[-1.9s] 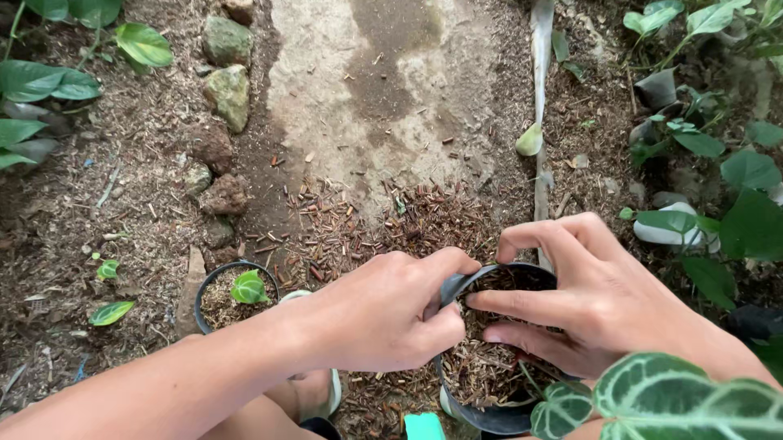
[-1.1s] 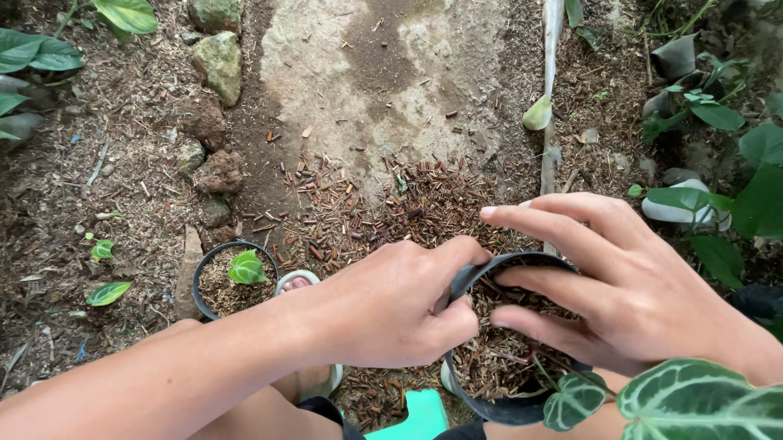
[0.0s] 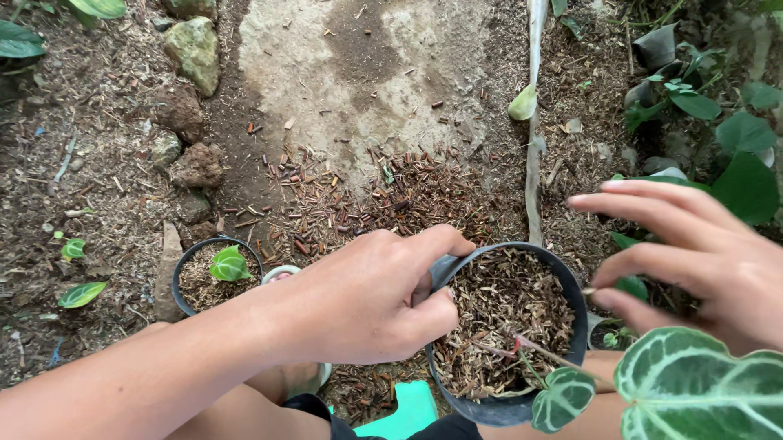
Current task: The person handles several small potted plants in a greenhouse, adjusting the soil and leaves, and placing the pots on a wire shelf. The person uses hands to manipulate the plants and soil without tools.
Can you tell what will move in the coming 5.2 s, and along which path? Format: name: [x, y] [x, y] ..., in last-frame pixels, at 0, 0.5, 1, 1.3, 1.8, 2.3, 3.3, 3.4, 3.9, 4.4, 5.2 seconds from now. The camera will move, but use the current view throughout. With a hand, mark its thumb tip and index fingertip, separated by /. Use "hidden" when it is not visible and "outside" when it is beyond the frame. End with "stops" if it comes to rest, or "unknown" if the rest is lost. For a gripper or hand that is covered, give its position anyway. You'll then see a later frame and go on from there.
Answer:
black pot with white-veined leafy plant: [508, 331] [513, 318] [508, 307] [509, 313] [508, 310] [510, 266] [508, 302] [519, 284] [469, 205] [385, 230] [459, 186]
left hand: [447, 301]/[467, 267] [445, 288]/[466, 249] [445, 280]/[461, 240] [451, 286]/[465, 248] [455, 285]/[462, 244] [447, 253]/[459, 219] [447, 373]/[491, 188] [447, 355]/[488, 176] [457, 294]/[404, 115] [492, 314]/[465, 102] [462, 273]/[389, 107]
right hand: [601, 297]/[598, 272] [566, 336]/[552, 287] [630, 273]/[630, 237] [595, 297]/[571, 252] [584, 297]/[594, 278] [660, 217]/[651, 148] [556, 210]/[518, 200] [610, 218]/[555, 188] [527, 344]/[486, 269] [541, 346]/[526, 304] [540, 252]/[555, 238]

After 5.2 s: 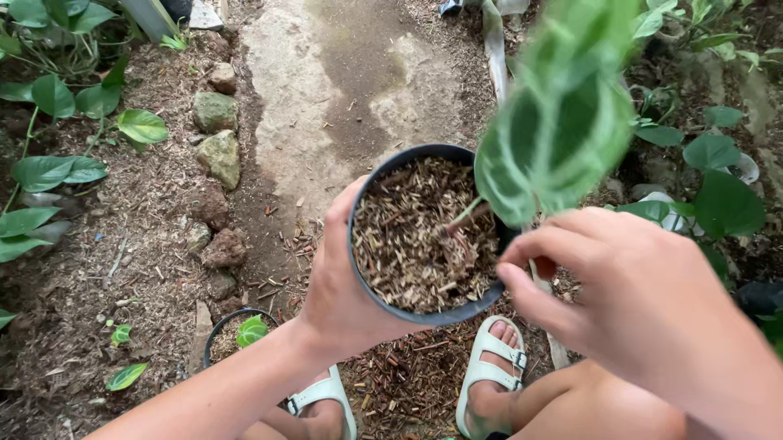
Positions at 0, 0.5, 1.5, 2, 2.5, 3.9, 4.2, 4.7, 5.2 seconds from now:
black pot with white-veined leafy plant: [436, 235] [452, 226] [449, 221] [457, 235] [465, 250] [467, 245] [465, 250] [465, 246] [466, 242]
left hand: [454, 308]/[370, 183] [472, 305]/[386, 173] [462, 304]/[383, 172] [471, 320]/[398, 179] [472, 323]/[404, 185] [472, 316]/[407, 185] [472, 324]/[405, 186] [475, 326]/[403, 185] [473, 327]/[400, 179]
right hand: [518, 283]/[532, 270] [515, 230]/[522, 209] [528, 234]/[520, 207] [520, 266]/[512, 240] [537, 288]/[521, 252] [531, 308]/[535, 282] [549, 314]/[542, 285] [528, 339]/[486, 294] [567, 316]/[553, 295]

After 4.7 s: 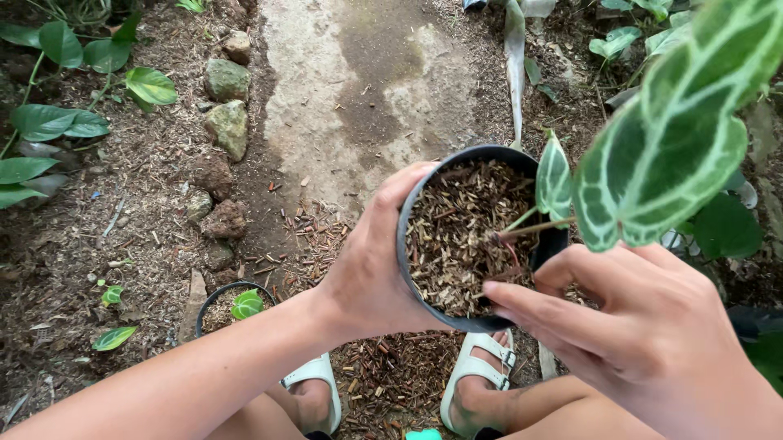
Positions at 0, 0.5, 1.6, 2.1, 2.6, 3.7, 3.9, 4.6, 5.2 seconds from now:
black pot with white-veined leafy plant: [482, 238] [483, 235] [480, 224] [472, 194] [560, 220] [515, 230] [509, 229] [524, 239] [494, 237]
left hand: [483, 321]/[428, 172] [481, 321]/[424, 166] [484, 309]/[415, 164] [489, 288]/[399, 143] [503, 332]/[430, 177] [492, 305]/[443, 174] [489, 305]/[430, 160] [502, 303]/[456, 175] [483, 308]/[425, 170]
right hand: [535, 336]/[497, 289] [576, 316]/[564, 295] [590, 284]/[583, 251] [663, 182]/[620, 144] [683, 239]/[588, 190] [490, 265]/[500, 229] [572, 294]/[558, 261] [480, 221]/[488, 188] [559, 315]/[548, 280]

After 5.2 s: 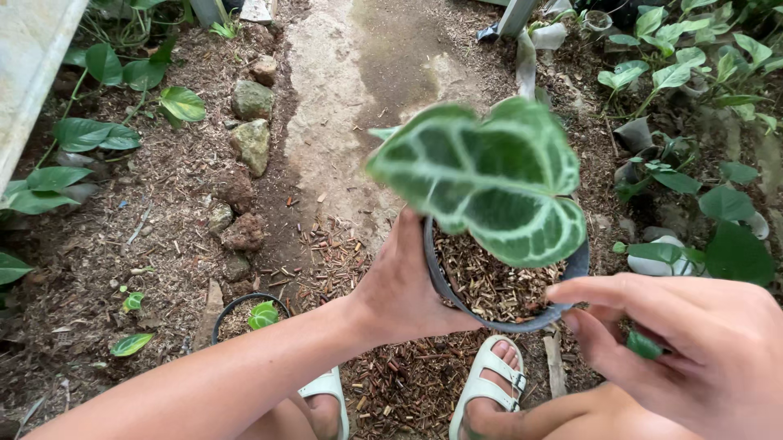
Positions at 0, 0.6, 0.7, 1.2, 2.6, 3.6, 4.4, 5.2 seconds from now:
black pot with white-veined leafy plant: [507, 254] [512, 269] [510, 265] [494, 234] [499, 260] [502, 269] [499, 259] [502, 266]
left hand: [494, 323]/[441, 188] [490, 327]/[458, 210] [495, 329]/[449, 202] [498, 318]/[436, 181] [474, 338]/[428, 197] [482, 334]/[437, 199] [481, 336]/[435, 194] [478, 343]/[437, 195]
right hand: [570, 331]/[559, 297] [505, 357]/[503, 307] [546, 365]/[556, 337] [622, 227]/[553, 181] [620, 318]/[616, 284] [559, 389]/[551, 361] [552, 373]/[537, 338] [543, 382]/[529, 342]

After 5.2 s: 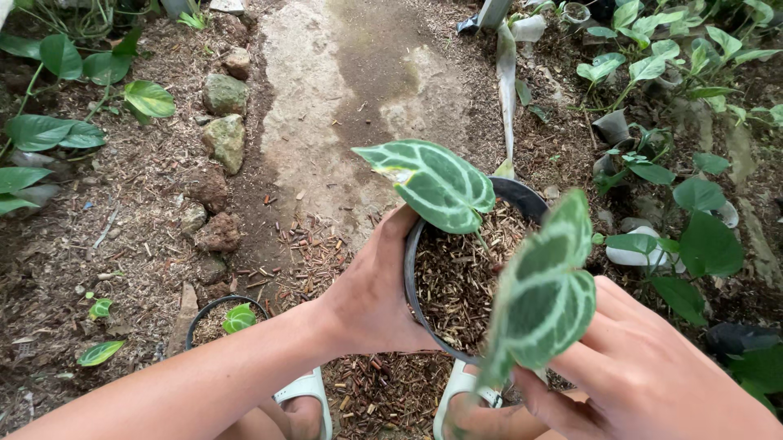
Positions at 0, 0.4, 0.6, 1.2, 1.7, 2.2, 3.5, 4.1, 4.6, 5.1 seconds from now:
black pot with white-veined leafy plant: [485, 270] [482, 265] [476, 262] [480, 251] [503, 208] [466, 223] [468, 239] [474, 251] stops
left hand: [460, 347]/[418, 196] [463, 347]/[417, 192] [465, 340]/[412, 195] [452, 340]/[426, 178] [452, 305]/[406, 142] [457, 310]/[400, 149] [459, 322]/[412, 157] [460, 322]/[422, 167] [462, 324]/[426, 165] [457, 329]/[421, 165]
right hand: [525, 388]/[512, 348] [540, 365]/[520, 321] [589, 299]/[586, 268] [611, 217]/[541, 175] [594, 217]/[521, 206] [602, 216]/[507, 181] [561, 344]/[548, 316] [497, 334]/[495, 296] [540, 324]/[535, 279] [542, 321]/[542, 287]

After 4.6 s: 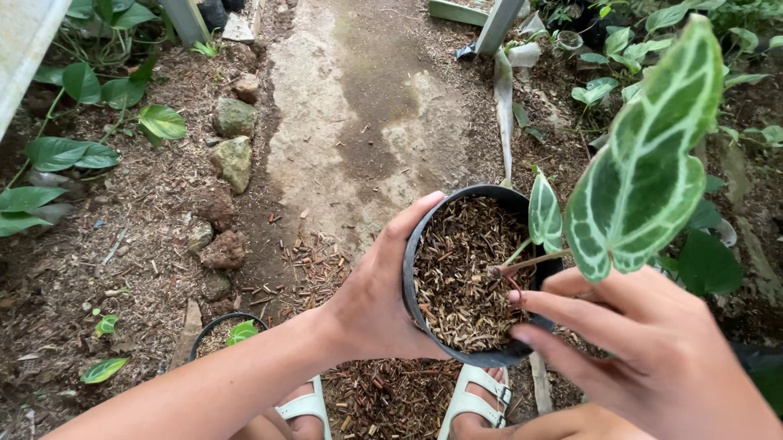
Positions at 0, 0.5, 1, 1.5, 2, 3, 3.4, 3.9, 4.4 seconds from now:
black pot with white-veined leafy plant: [483, 275] [479, 277] [483, 283] [478, 280] [485, 284] [490, 290] [479, 289] [497, 325] [500, 327]
left hand: [473, 351]/[434, 198] [468, 355]/[429, 198] [470, 356]/[430, 202] [468, 359]/[425, 199] [473, 357]/[434, 204] [471, 365]/[443, 211] [454, 365]/[436, 208] [461, 395]/[471, 237] [459, 398]/[474, 234]
right hand: [550, 349]/[542, 304] [552, 347]/[549, 312] [530, 335]/[528, 295] [582, 356]/[566, 317] [537, 342]/[537, 316] [540, 298]/[546, 276] [596, 334]/[586, 298] [544, 301]/[552, 279] [588, 266]/[596, 221]

